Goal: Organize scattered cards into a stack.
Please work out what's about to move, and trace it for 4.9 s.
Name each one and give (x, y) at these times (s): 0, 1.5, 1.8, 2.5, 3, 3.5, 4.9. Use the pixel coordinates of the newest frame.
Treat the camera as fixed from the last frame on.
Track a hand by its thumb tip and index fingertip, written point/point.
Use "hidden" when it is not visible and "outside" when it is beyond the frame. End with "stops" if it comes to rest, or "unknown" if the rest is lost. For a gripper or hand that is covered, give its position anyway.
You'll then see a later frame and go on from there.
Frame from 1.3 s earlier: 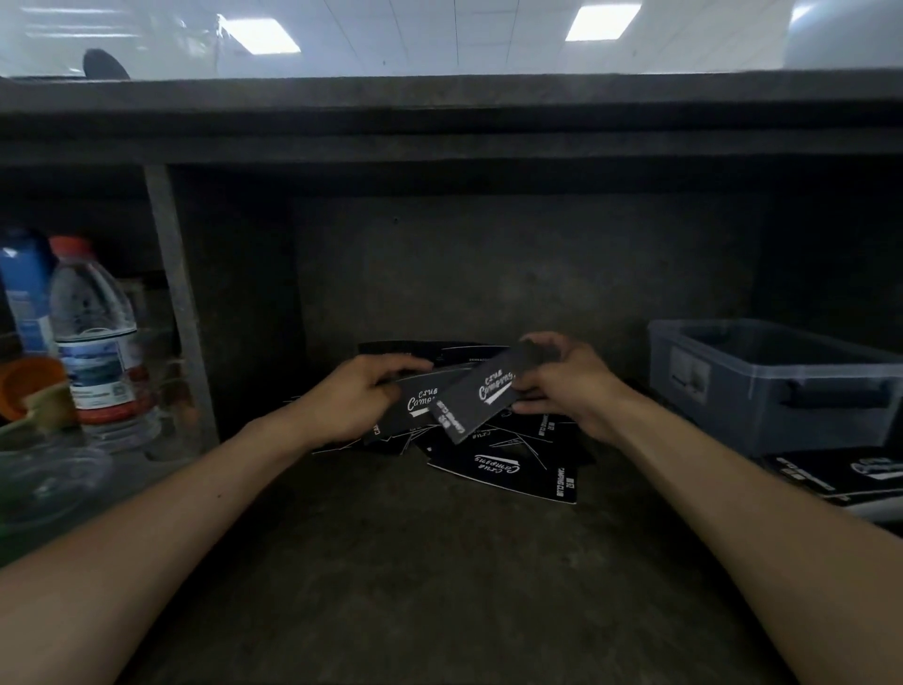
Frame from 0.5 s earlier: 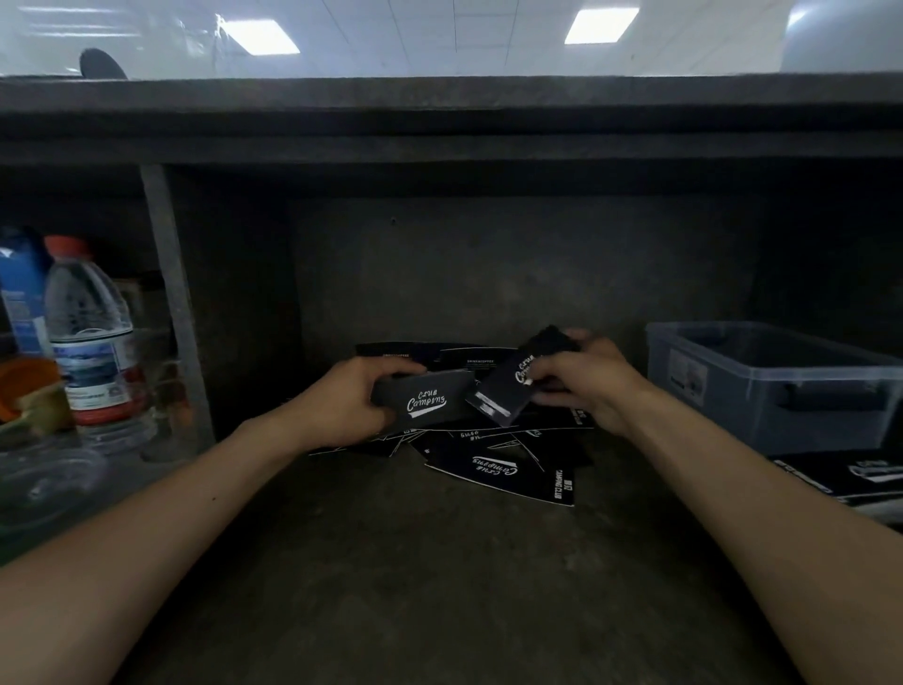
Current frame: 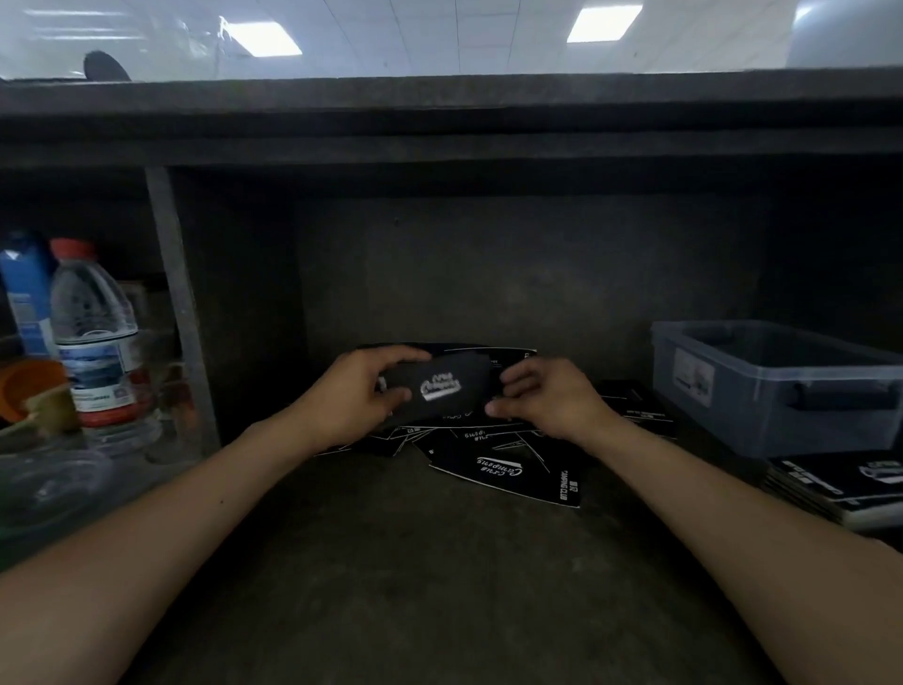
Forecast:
stack of black cards: (437, 387) (427, 399) (441, 398) (434, 398) (441, 418) (436, 418) (446, 421)
black printed card: hidden (512, 382) (469, 394) hidden hidden hidden hidden
black printed card: hidden hidden hidden (538, 436) (538, 436) (534, 418) (502, 403)
left hand: (407, 392)/(428, 352) (401, 415)/(421, 380) (442, 425)/(438, 380) (409, 416)/(418, 391) (408, 430)/(411, 374) (415, 422)/(431, 396) (424, 427)/(442, 388)
right hand: (483, 417)/(497, 387) (513, 382)/(530, 330) (476, 403)/(491, 388) (559, 353)/(557, 313) (520, 386)/(510, 388) (531, 426)/(541, 397) (514, 380)/(487, 371)

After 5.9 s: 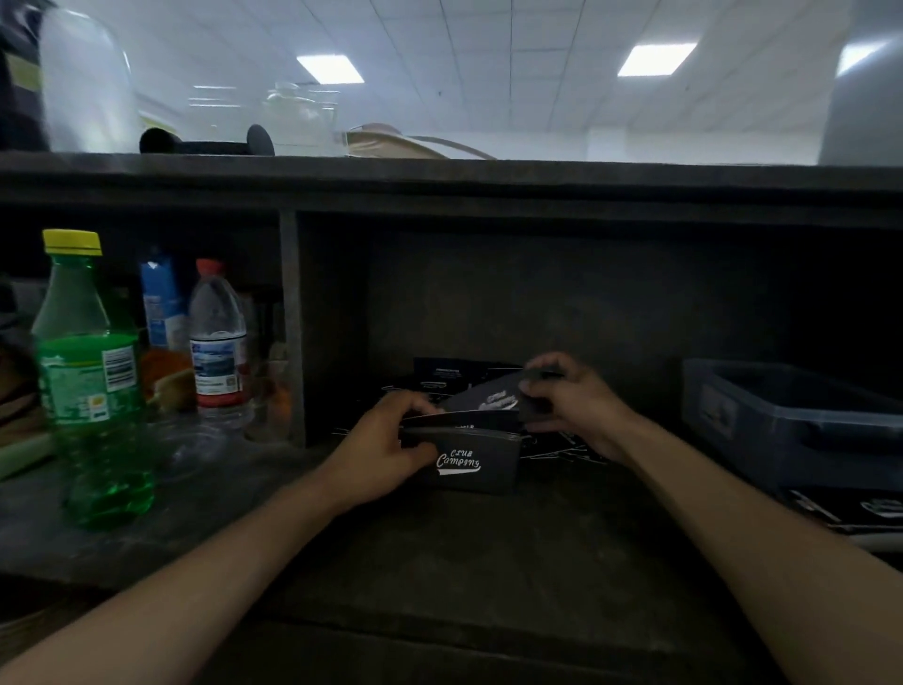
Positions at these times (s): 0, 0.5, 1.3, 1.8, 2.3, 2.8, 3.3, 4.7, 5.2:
black printed card: hidden hidden hidden hidden hidden hidden (596, 414) (497, 403) hidden
left hand: (429, 449)/(438, 425) (438, 467)/(451, 435) (442, 463)/(438, 421) (444, 465)/(451, 421) (445, 465)/(445, 421) (444, 464)/(451, 415) (443, 464)/(445, 445) (440, 464)/(445, 391) (443, 465)/(456, 420)
right hand: (520, 391)/(522, 373) (527, 462)/(518, 435) (521, 402)/(522, 390) (538, 451)/(535, 419) (557, 387)/(550, 388) (568, 440)/(600, 438) (597, 386)/(616, 404) (544, 393)/(537, 388) (577, 457)/(621, 434)

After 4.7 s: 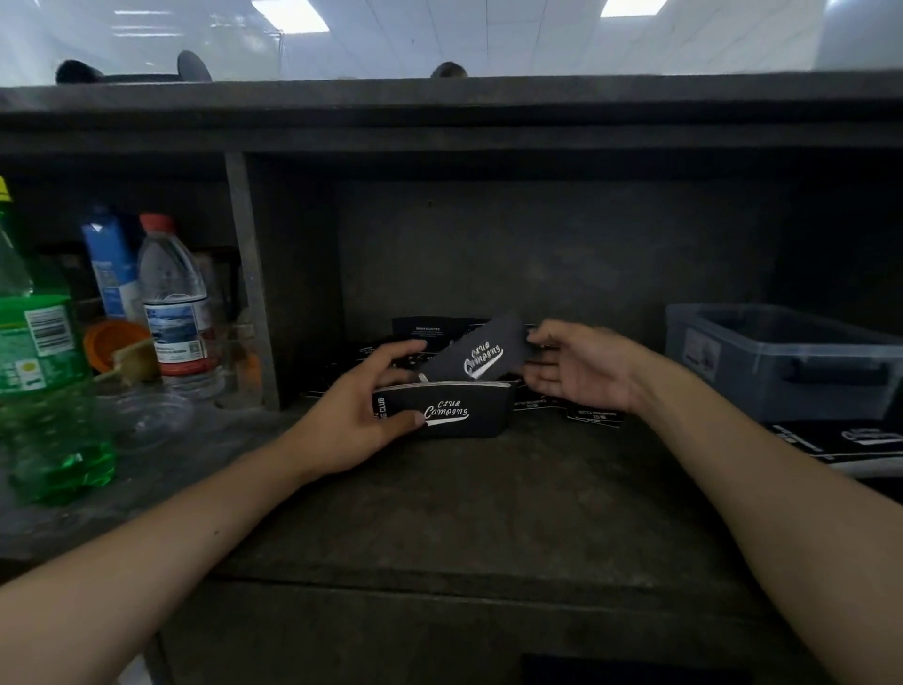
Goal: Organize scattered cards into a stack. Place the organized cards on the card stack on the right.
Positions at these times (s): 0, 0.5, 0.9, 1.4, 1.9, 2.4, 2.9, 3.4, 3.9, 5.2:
stack of black cards: (444, 410) (443, 410) (442, 410) (443, 412) (443, 409) (496, 405) (802, 376) (856, 431) stops
black printed card: (595, 414) (601, 409) (604, 405) (506, 354) hidden hidden hidden hidden hidden hidden
left hand: (418, 420)/(420, 345) (421, 420)/(433, 373) (420, 419)/(422, 384) (419, 418)/(423, 387) (414, 425)/(419, 357) (464, 414)/(489, 384) (814, 396)/(811, 371) (609, 393)/(599, 382) (434, 375)/(389, 358) (447, 383)/(454, 362)
right hand: (525, 342)/(517, 338) (561, 407)/(605, 382) (569, 391)/(598, 380) (534, 339)/(540, 320) (500, 389)/(494, 354) (580, 394)/(558, 362) outside (736, 390)/(725, 367) (534, 367)/(583, 355) (500, 382)/(497, 361)

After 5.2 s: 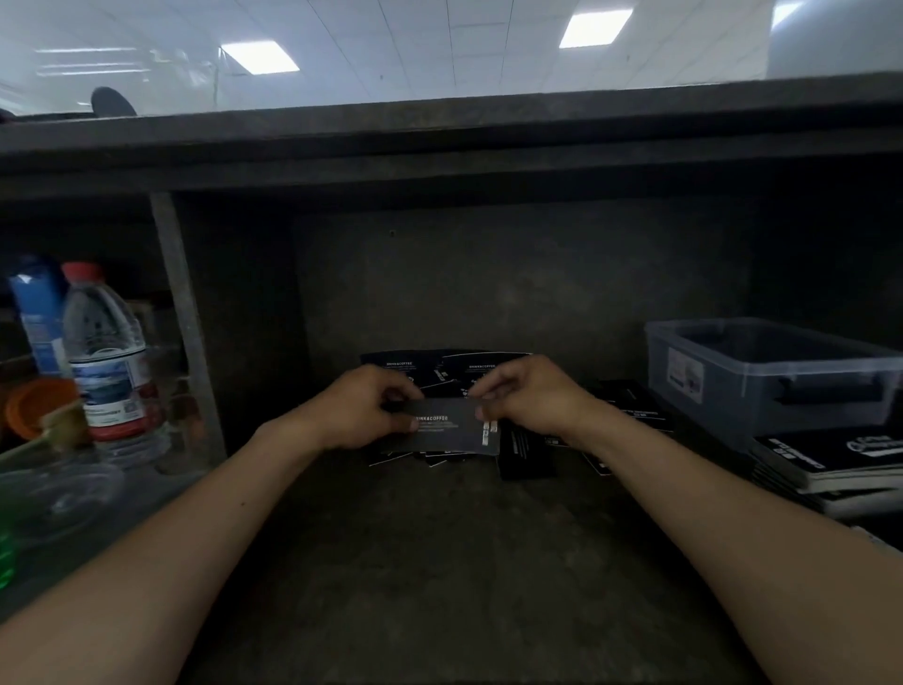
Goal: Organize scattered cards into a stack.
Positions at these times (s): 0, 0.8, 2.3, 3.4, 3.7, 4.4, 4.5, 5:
second stack of black cards: (451, 425) (449, 394) (410, 392) (431, 399) (419, 375) (423, 394) (430, 399) (444, 407)
black printed card: hidden hidden hidden (453, 432) (453, 432) (464, 449) stops
left hand: (417, 426)/(424, 402) (439, 385)/(427, 348) (377, 395)/(391, 380) (419, 390)/(433, 378) (391, 398)/(404, 364) (386, 410)/(409, 376) (395, 412)/(417, 380) (430, 413)/(438, 383)
right hand: (474, 421)/(469, 398) (478, 388)/(481, 376) (482, 439)/(453, 421) (484, 433)/(480, 417) (479, 405)/(487, 380) (508, 449)/(461, 424) (500, 452)/(473, 421) (492, 451)/(489, 424)

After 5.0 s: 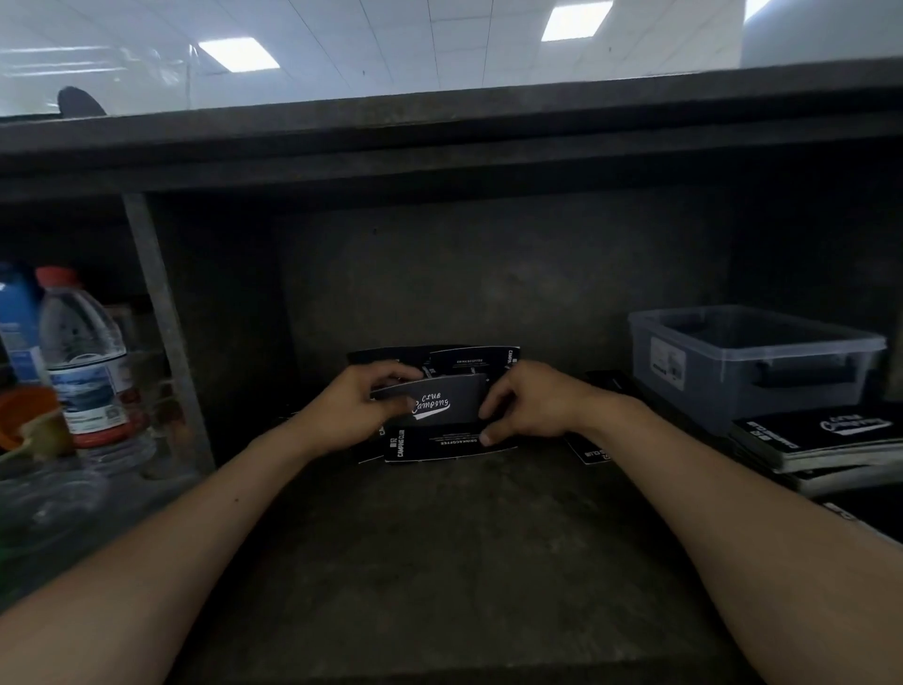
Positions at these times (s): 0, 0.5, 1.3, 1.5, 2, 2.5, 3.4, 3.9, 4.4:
second stack of black cards: (430, 403) (434, 404) (440, 408) (440, 408) (440, 402) (432, 405) (435, 394) (402, 387) (406, 379)
black printed card: (449, 442) (442, 449) (442, 453) (442, 453) (430, 430) hidden hidden hidden hidden
black printed card: (588, 449) (588, 449) (588, 449) (588, 449) (588, 449) (588, 431) (447, 390) hidden hidden
black printed card: hidden hidden hidden hidden hidden hidden (426, 438) (426, 433) (466, 427)
left hand: (417, 408)/(424, 379) (422, 453)/(435, 377) (424, 450)/(440, 382) (419, 446)/(441, 381) (419, 414)/(439, 379) (408, 412)/(427, 382) (408, 374)/(420, 383) (363, 404)/(384, 390) (377, 392)/(393, 375)
right hand: (480, 444)/(476, 417) (496, 457)/(484, 422) (480, 440)/(496, 426) (475, 447)/(497, 421) (491, 437)/(481, 412) (537, 408)/(577, 381) (480, 400)/(491, 386) (436, 445)/(432, 423) (494, 449)/(472, 426)

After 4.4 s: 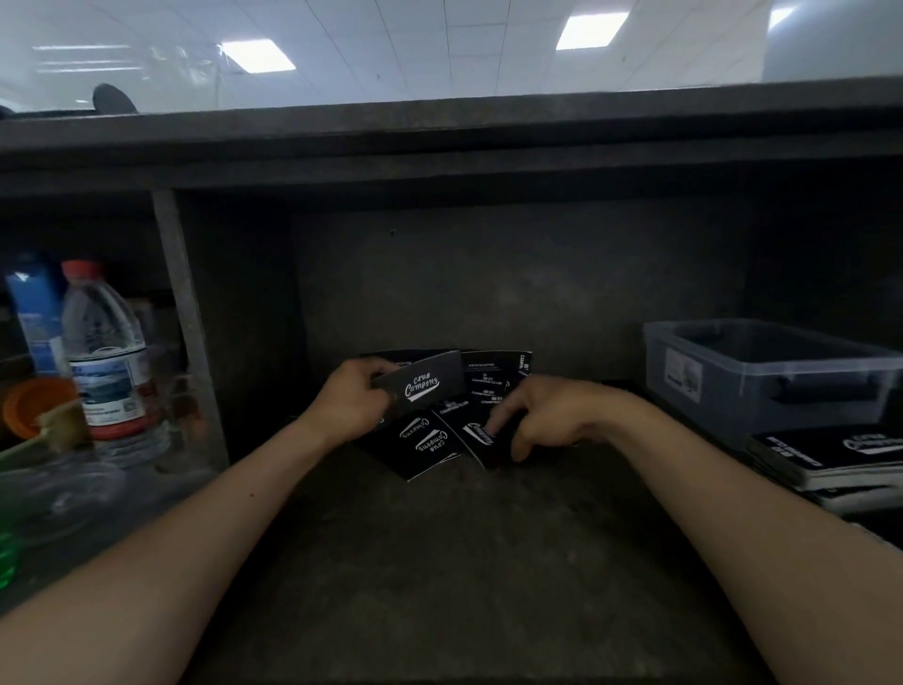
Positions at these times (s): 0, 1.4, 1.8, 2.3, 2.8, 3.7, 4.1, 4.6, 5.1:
second stack of black cards: (420, 383) (432, 397) (424, 396) (421, 392) (422, 391) (426, 394) (420, 390) (426, 408) (453, 410)
black printed card: hidden hidden hidden hidden hidden (496, 425) (514, 366) (464, 389) hidden
left hand: (391, 395)/(407, 377) (395, 414)/(420, 372) (432, 428)/(439, 378) (386, 402)/(404, 387) (384, 402)/(407, 385) (389, 404)/(403, 388) (381, 404)/(405, 373) (437, 401)/(434, 386) (414, 436)/(427, 384)
right hand: (507, 456)/(486, 432) (509, 426)/(539, 409) (503, 385)/(496, 384) (469, 452)/(490, 408) (554, 357)/(538, 351) (481, 435)/(509, 419) (504, 401)/(524, 365) (487, 432)/(478, 396) (538, 443)/(512, 410)

